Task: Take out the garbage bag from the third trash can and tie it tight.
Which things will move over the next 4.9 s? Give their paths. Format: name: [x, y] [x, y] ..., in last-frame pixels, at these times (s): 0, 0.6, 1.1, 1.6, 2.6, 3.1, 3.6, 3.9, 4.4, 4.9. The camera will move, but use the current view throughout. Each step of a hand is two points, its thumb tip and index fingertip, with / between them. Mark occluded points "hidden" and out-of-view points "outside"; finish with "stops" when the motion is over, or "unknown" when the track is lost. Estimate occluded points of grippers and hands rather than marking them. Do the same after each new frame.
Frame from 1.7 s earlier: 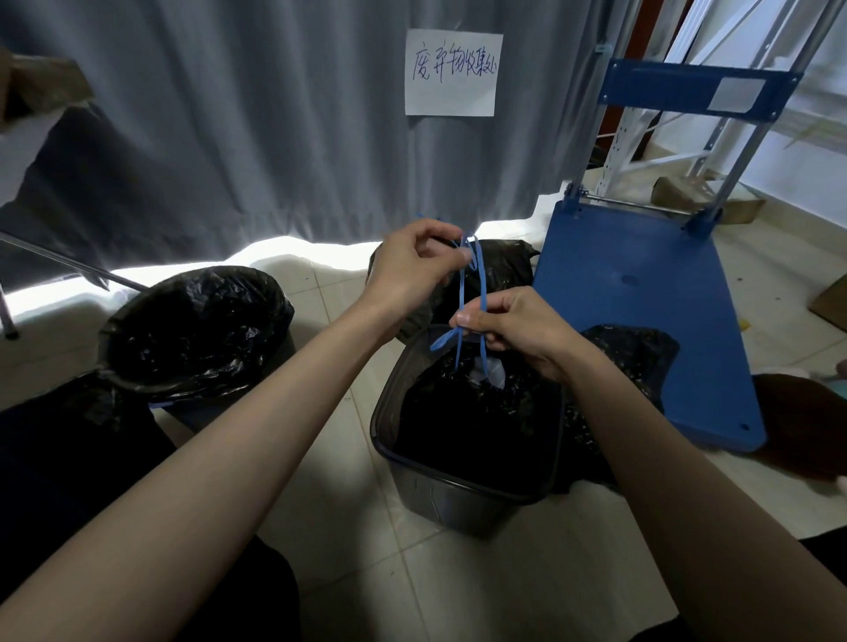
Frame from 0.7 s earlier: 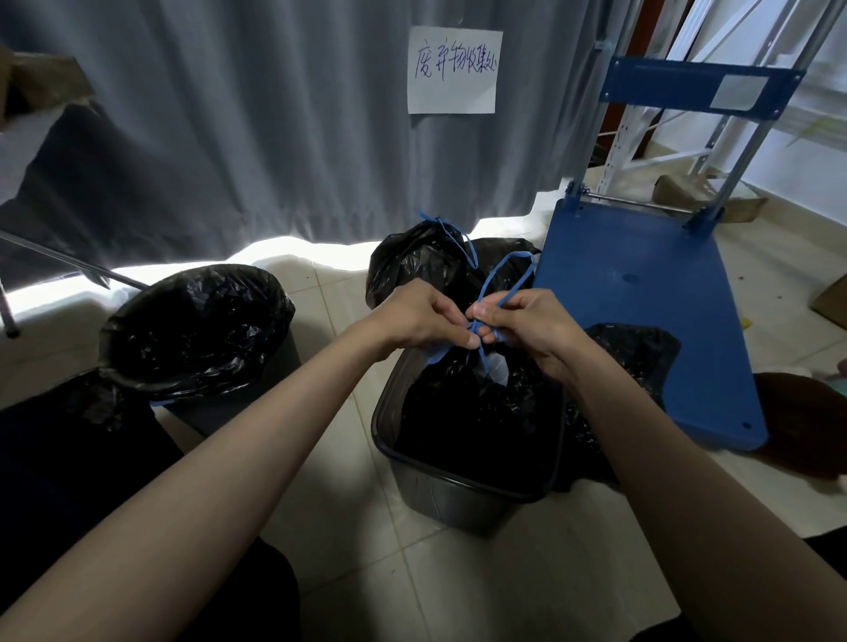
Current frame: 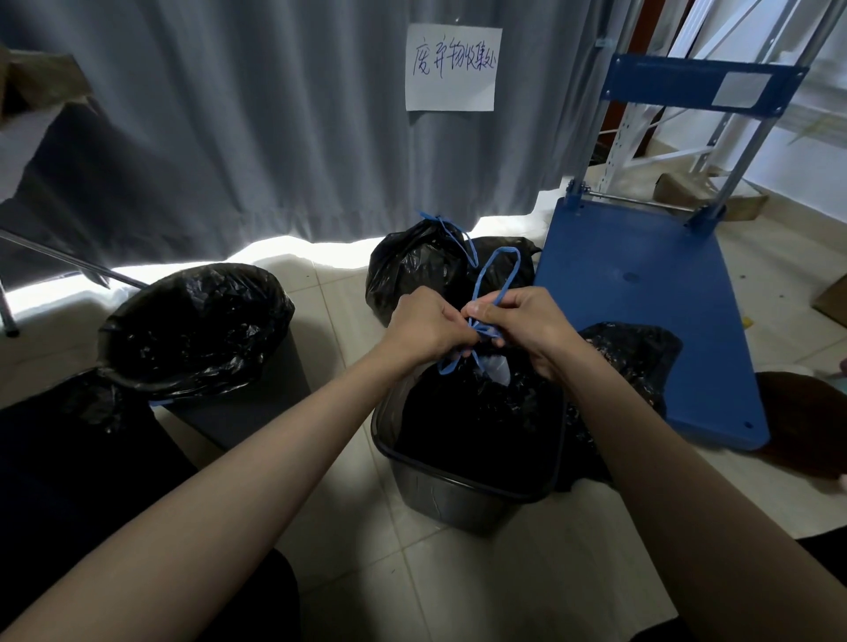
left hand: [477, 337]/[471, 346] [486, 321]/[485, 322] [462, 317]/[464, 324] [456, 326]/[462, 335] [468, 328]/[465, 337] [444, 311]/[448, 323] [443, 320]/[452, 323] [409, 318]/[415, 320] [446, 342]/[451, 329] [449, 329]/[453, 322]
right hand: [468, 305]/[465, 313] [478, 316]/[474, 328] [473, 302]/[464, 309] [465, 305]/[462, 310] [485, 291]/[500, 282] [447, 324]/[453, 327] [480, 289]/[495, 316] [515, 329]/[536, 346] [500, 354]/[524, 344] [516, 340]/[489, 347]

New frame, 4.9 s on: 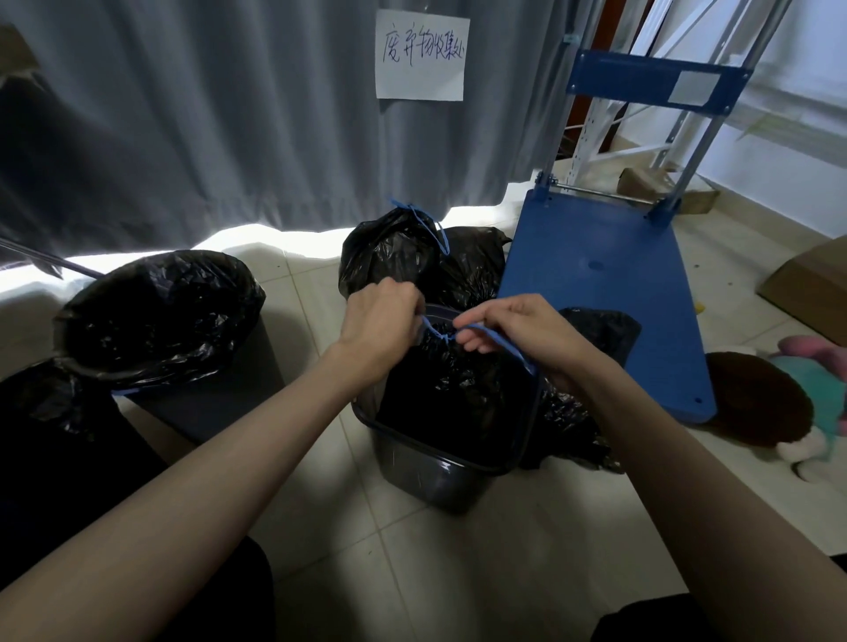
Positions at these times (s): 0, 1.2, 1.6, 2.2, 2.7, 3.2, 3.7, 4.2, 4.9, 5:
left hand: [421, 311]/[425, 305] [449, 311]/[437, 283] [456, 307]/[445, 273] [464, 334]/[450, 312] [465, 335]/[458, 329] [471, 328]/[460, 319] [476, 336]/[477, 331] [426, 323]/[440, 328] [446, 331]/[441, 324] [432, 319]/[422, 319]
right hand: [485, 321]/[459, 328] [467, 319]/[470, 319] [440, 334]/[436, 333] [454, 322]/[451, 323] [461, 313]/[462, 320] [468, 302]/[461, 320] [465, 317]/[460, 315] [457, 333]/[451, 328] [449, 339]/[454, 342] [457, 354]/[458, 355]

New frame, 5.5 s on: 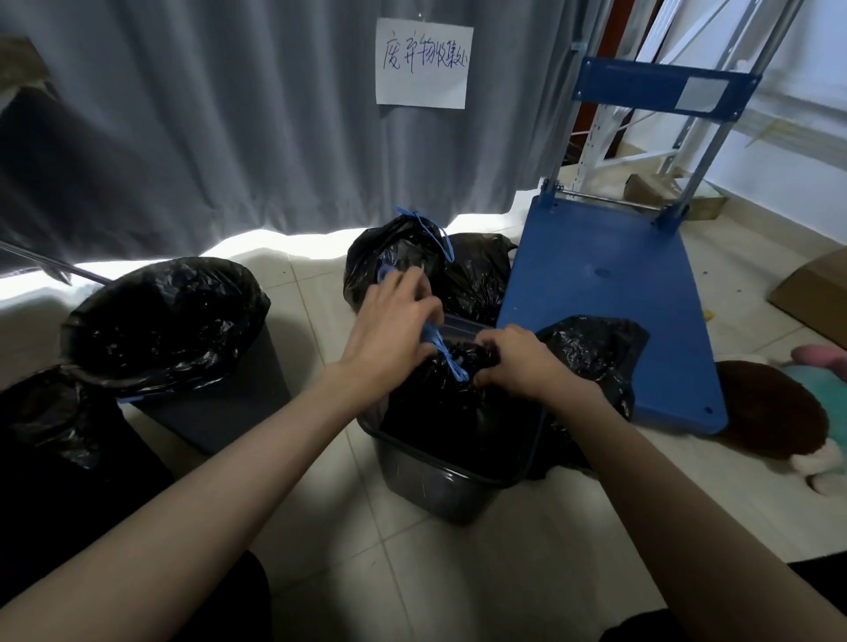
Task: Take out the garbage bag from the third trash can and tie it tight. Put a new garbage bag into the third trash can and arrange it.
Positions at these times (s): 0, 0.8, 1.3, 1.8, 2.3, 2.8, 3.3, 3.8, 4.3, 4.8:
filled black garbage bag with blue drawstring: [458, 413] [450, 335] [327, 191] [368, 137] [446, 210] [476, 213] [483, 224] stops
empty black garbage bag: [596, 375] [596, 375] [596, 375] [596, 375] [596, 375] [596, 375] [615, 351] [605, 376] [652, 319] [553, 201]
left hand: [439, 347]/[441, 315] [429, 198]/[434, 181] [273, 21]/outside [332, 2]/[346, 2] [437, 199]/[440, 185] [471, 227]/[472, 193] [558, 308]/[546, 293] [567, 371]/[549, 360] [616, 279]/[624, 281] [486, 213]/[501, 196]
right hand: [476, 381]/[471, 351] [467, 183]/[456, 174] outside outside [463, 192]/[456, 186] [489, 239]/[493, 215] [582, 319]/[585, 304] [582, 398]/[583, 392] [631, 302]/[645, 286] [540, 232]/[532, 163]

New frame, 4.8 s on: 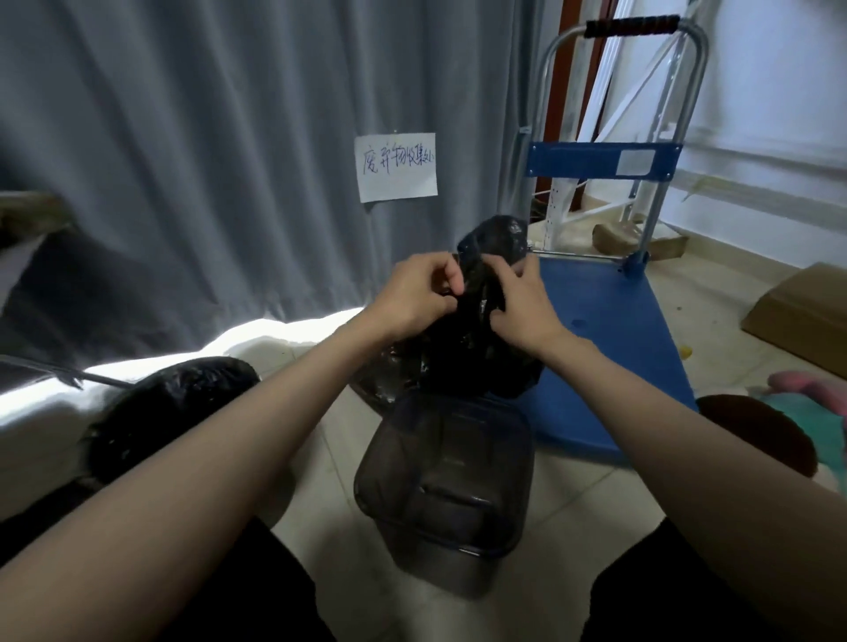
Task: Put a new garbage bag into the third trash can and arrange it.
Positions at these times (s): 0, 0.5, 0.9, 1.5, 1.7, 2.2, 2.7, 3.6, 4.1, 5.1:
empty black garbage bag: [470, 334] [421, 344] [439, 331] [460, 323] [445, 330] [418, 366] [427, 407] [435, 399] [468, 360] [454, 415]
left hand: [447, 308]/[456, 295] [388, 280]/[389, 267] [467, 292]/[421, 269] [420, 271]/[420, 272] [408, 260]/[409, 264] [399, 276]/[403, 279] [386, 379]/[386, 377] [418, 296]/[422, 296] [404, 334]/[398, 338] [397, 344]/[390, 342]
right hand: [499, 313]/[484, 257] [453, 286]/[471, 292] [467, 250]/[479, 268] [508, 297]/[492, 262] [474, 352]/[475, 295] [443, 373]/[437, 390] [433, 363]/[448, 368] [417, 337]/[415, 344] [490, 310]/[489, 305] [487, 369]/[491, 374]

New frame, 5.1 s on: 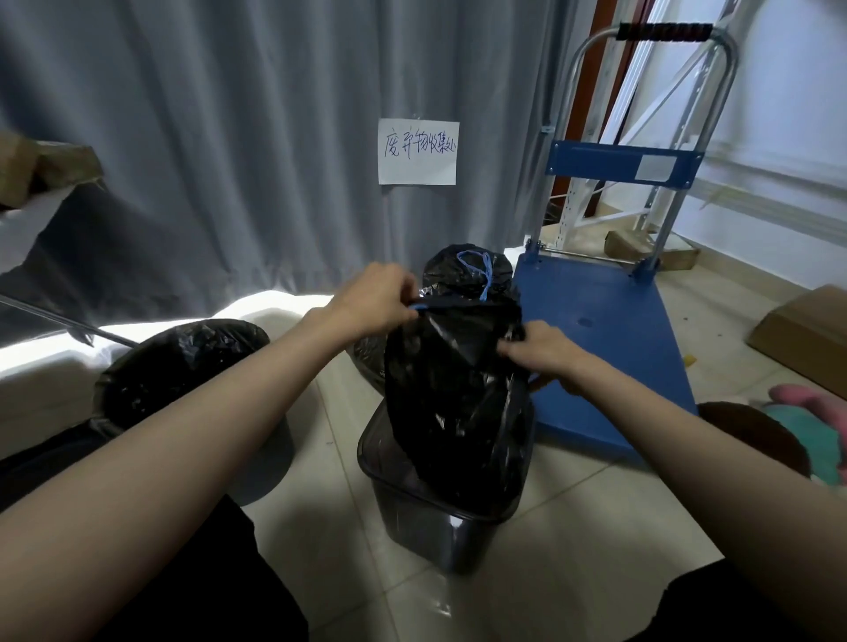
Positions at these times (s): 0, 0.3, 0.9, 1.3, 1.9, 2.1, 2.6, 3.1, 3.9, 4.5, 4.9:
empty black garbage bag: [457, 397] [455, 428] [455, 421] [456, 422] [453, 425] [454, 431] [450, 432] [450, 421] [446, 418] [460, 422] [460, 425]
left hand: [412, 313]/[406, 309] [424, 388]/[429, 368] [415, 354]/[421, 345] [406, 350]/[420, 345] [403, 366]/[416, 349] [393, 372]/[394, 363] [418, 407]/[428, 414] [407, 398]/[404, 384] [393, 390]/[408, 382] [434, 459]/[428, 453] [410, 443]/[419, 441]
right hand: [498, 344]/[500, 351] [501, 386]/[519, 386] [531, 356]/[518, 347] [530, 365]/[510, 352] [533, 386]/[522, 380] [538, 400]/[539, 394] [489, 403]/[475, 412] [511, 407]/[516, 409] [503, 395]/[523, 388] [481, 472]/[480, 464] [482, 456]/[512, 460]

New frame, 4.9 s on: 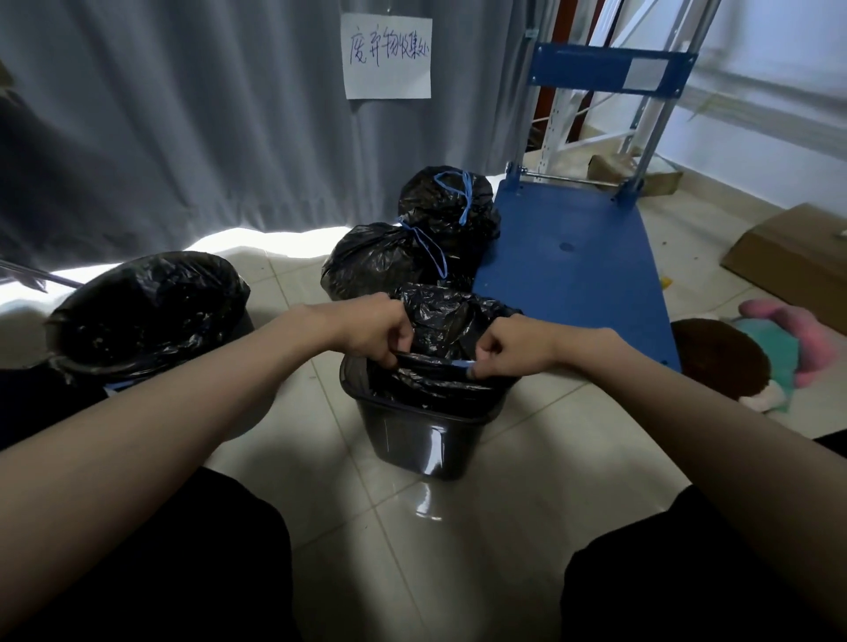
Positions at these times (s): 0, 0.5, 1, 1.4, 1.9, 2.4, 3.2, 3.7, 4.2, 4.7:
empty black garbage bag: [439, 342] [445, 353] [439, 357] [425, 358] [421, 354] [434, 353] stops
left hand: [389, 362]/[398, 360] [374, 388]/[385, 383] [353, 390]/[361, 386] [341, 402]/[344, 398] [354, 392]/[351, 354] [378, 418]/[378, 387] [455, 422]/[441, 405] [470, 427]/[462, 406] [454, 442]/[452, 417] [439, 384]/[426, 384]
right hand: [462, 370]/[492, 372] [497, 393]/[526, 399] [527, 441]/[485, 430] [493, 385]/[488, 404] [476, 414]/[479, 373] [467, 427]/[468, 404] [508, 403]/[515, 400] [504, 395]/[503, 415] [513, 435]/[508, 433] [444, 369]/[443, 368]

